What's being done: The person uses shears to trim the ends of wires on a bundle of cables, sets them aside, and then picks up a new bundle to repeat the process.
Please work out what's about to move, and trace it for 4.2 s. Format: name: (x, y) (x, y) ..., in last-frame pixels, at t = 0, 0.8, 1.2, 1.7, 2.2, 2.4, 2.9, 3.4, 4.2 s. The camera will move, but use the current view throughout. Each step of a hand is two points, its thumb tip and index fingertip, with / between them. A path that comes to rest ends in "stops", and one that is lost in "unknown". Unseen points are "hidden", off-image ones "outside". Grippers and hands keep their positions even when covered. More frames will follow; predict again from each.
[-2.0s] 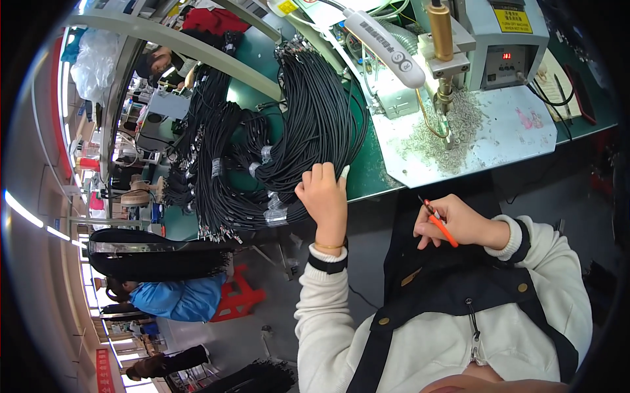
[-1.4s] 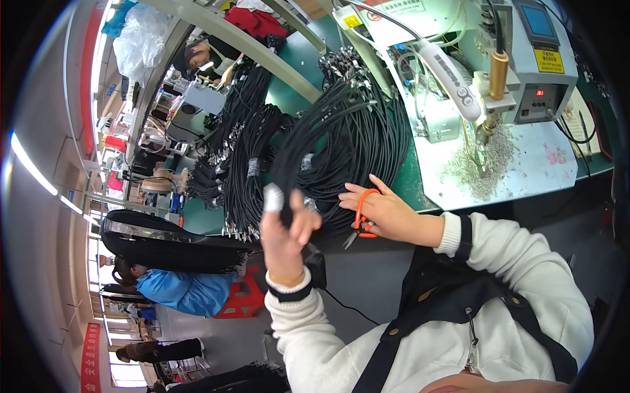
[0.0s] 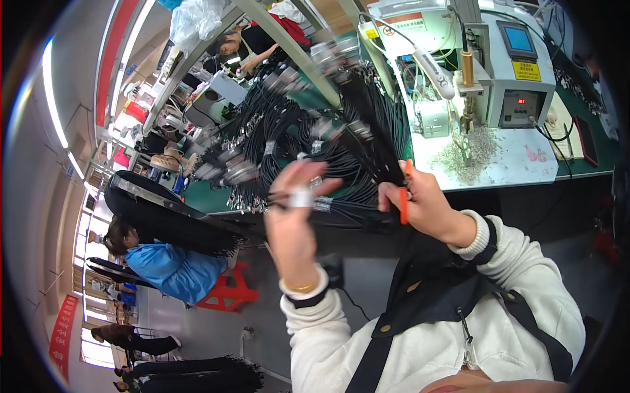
orange-handled shears: (405, 193) (390, 183) (420, 170) (411, 174) (405, 183) (408, 187) (512, 197) (493, 229) (504, 209)
bundle of black cables with metal connectors: (382, 172) (333, 174) (330, 183) (347, 167) (349, 174) (345, 175) (370, 190) (412, 238) (372, 210)
left hand: (297, 191)/(292, 168) (357, 161)/(342, 130) (320, 149)/(313, 132) (370, 158)/(367, 149) (377, 159)/(378, 148) (371, 157)/(373, 141) (405, 195)/(414, 183) (457, 219)/(457, 215) (359, 179)/(361, 178)
right hand: (381, 191)/(379, 182) (371, 189)/(374, 180) (389, 161)/(385, 166) (385, 171)/(383, 173) (380, 184)/(378, 182) (386, 193)/(389, 189) (473, 190)/(471, 178) (466, 240)/(455, 205) (487, 200)/(481, 195)

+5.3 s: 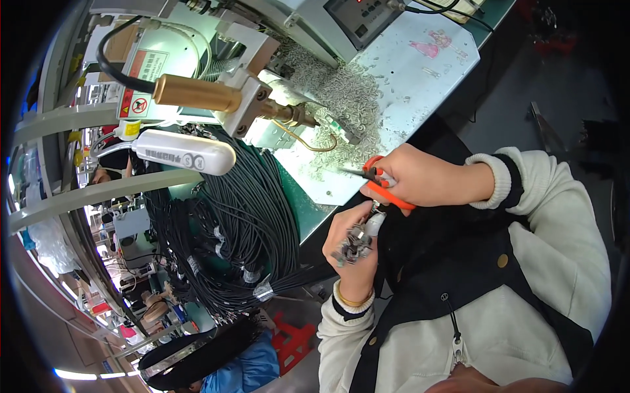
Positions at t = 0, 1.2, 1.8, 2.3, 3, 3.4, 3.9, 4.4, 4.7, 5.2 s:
orange-handled shears: (379, 183) (408, 210) (401, 203) (394, 211) (378, 126) (336, 113) (340, 117) (351, 124) (367, 164) (373, 159)
bundle of black cables with metal connectors: (337, 257) (333, 251) (338, 255) (333, 249) (350, 197) (350, 193) (349, 190) (345, 196) (328, 229) (334, 237)
left hand: (369, 218)/(365, 205) (368, 222)/(363, 218) (371, 219)/(359, 216) (363, 221)/(352, 214) (325, 152)/(326, 148) (324, 142)/(323, 140) (327, 145)/(325, 145) (334, 163)/(330, 153) (361, 200)/(353, 186) (372, 210)/(360, 197)
right hand: (369, 195)/(384, 194) (390, 210)/(373, 204) (387, 215)/(386, 205) (395, 224)/(404, 204) (366, 137)/(373, 139) (336, 127)/(341, 126) (341, 129)/(341, 121) (348, 137)/(346, 132) (363, 168)/(359, 158) (370, 176)/(388, 183)

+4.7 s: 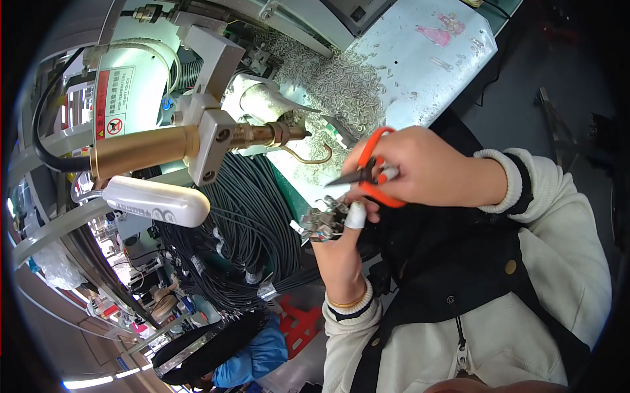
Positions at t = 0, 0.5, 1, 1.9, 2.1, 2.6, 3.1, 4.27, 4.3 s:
orange-handled shears: (368, 173) (375, 168) (395, 211) (412, 225) (407, 224) (408, 208) (411, 226) (390, 153) (382, 138)
bundle of black cables with metal connectors: (327, 240) (333, 247) (323, 243) (333, 253) (333, 255) (336, 257) (339, 255) (358, 213) (357, 212)
left hand: (362, 208)/(353, 192) (374, 218)/(361, 204) (355, 214)/(350, 210) (369, 221)/(354, 209) (370, 221)/(353, 212) (373, 222)/(353, 215) (375, 217)/(359, 210) (332, 170)/(330, 163) (328, 163)/(327, 157)
right hand: (363, 178)/(359, 165) (371, 187)/(391, 194) (372, 208)/(366, 198) (389, 207)/(387, 202) (385, 213)/(384, 208) (387, 212)/(385, 203) (393, 207)/(393, 207) (374, 170)/(384, 172) (368, 157)/(377, 159)

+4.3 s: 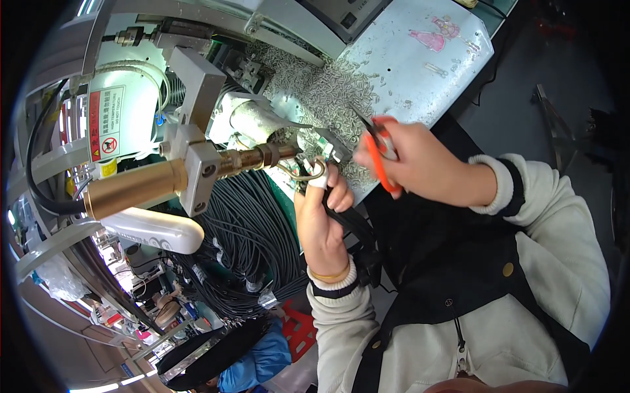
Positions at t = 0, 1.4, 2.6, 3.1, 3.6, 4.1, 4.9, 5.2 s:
orange-handled shears: (376, 147) (352, 136) (380, 187) (403, 227) (399, 208) (391, 214) (330, 118) (332, 121)
bundle of black cables with metal connectors: (352, 222) (340, 220) (332, 258) (326, 252) (328, 261) (320, 256) (345, 210) (342, 207)
left hand: (322, 173)/(321, 167) (324, 186)/(323, 176) (371, 223)/(360, 218) (359, 227)/(353, 223) (365, 222)/(350, 219) (354, 227)/(341, 220) (312, 160)/(313, 152) (310, 161)/(316, 153)
right hand: (362, 168)/(371, 169) (342, 159)/(348, 149) (370, 215)/(390, 219) (377, 223)/(366, 214) (378, 211)/(376, 209) (393, 226)/(404, 208) (331, 138)/(338, 135) (331, 139)/(336, 134)

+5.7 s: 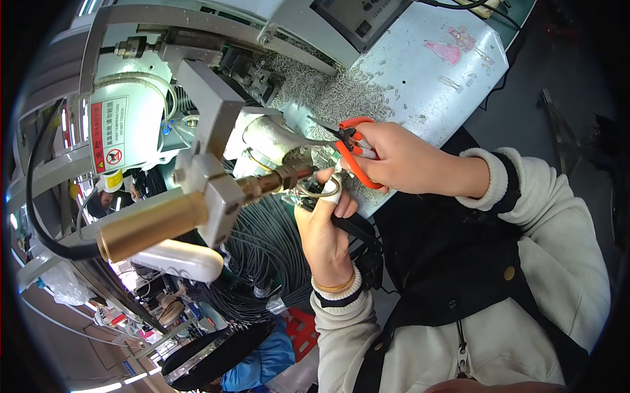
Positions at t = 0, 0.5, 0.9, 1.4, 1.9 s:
orange-handled shears: (350, 145) (381, 207) (389, 209) (388, 220) (415, 250)
bundle of black cables with metal connectors: (354, 226) (342, 256) (341, 263) (334, 272) (336, 268)
left hand: (329, 183)/(329, 173) (376, 230)/(372, 215) (384, 246)/(378, 232) (371, 243)/(364, 238) (369, 246)/(365, 237)
right hand: (344, 162)/(348, 153) (373, 226)/(379, 224) (382, 220)/(388, 212) (376, 240)/(380, 235) (394, 239)/(373, 241)

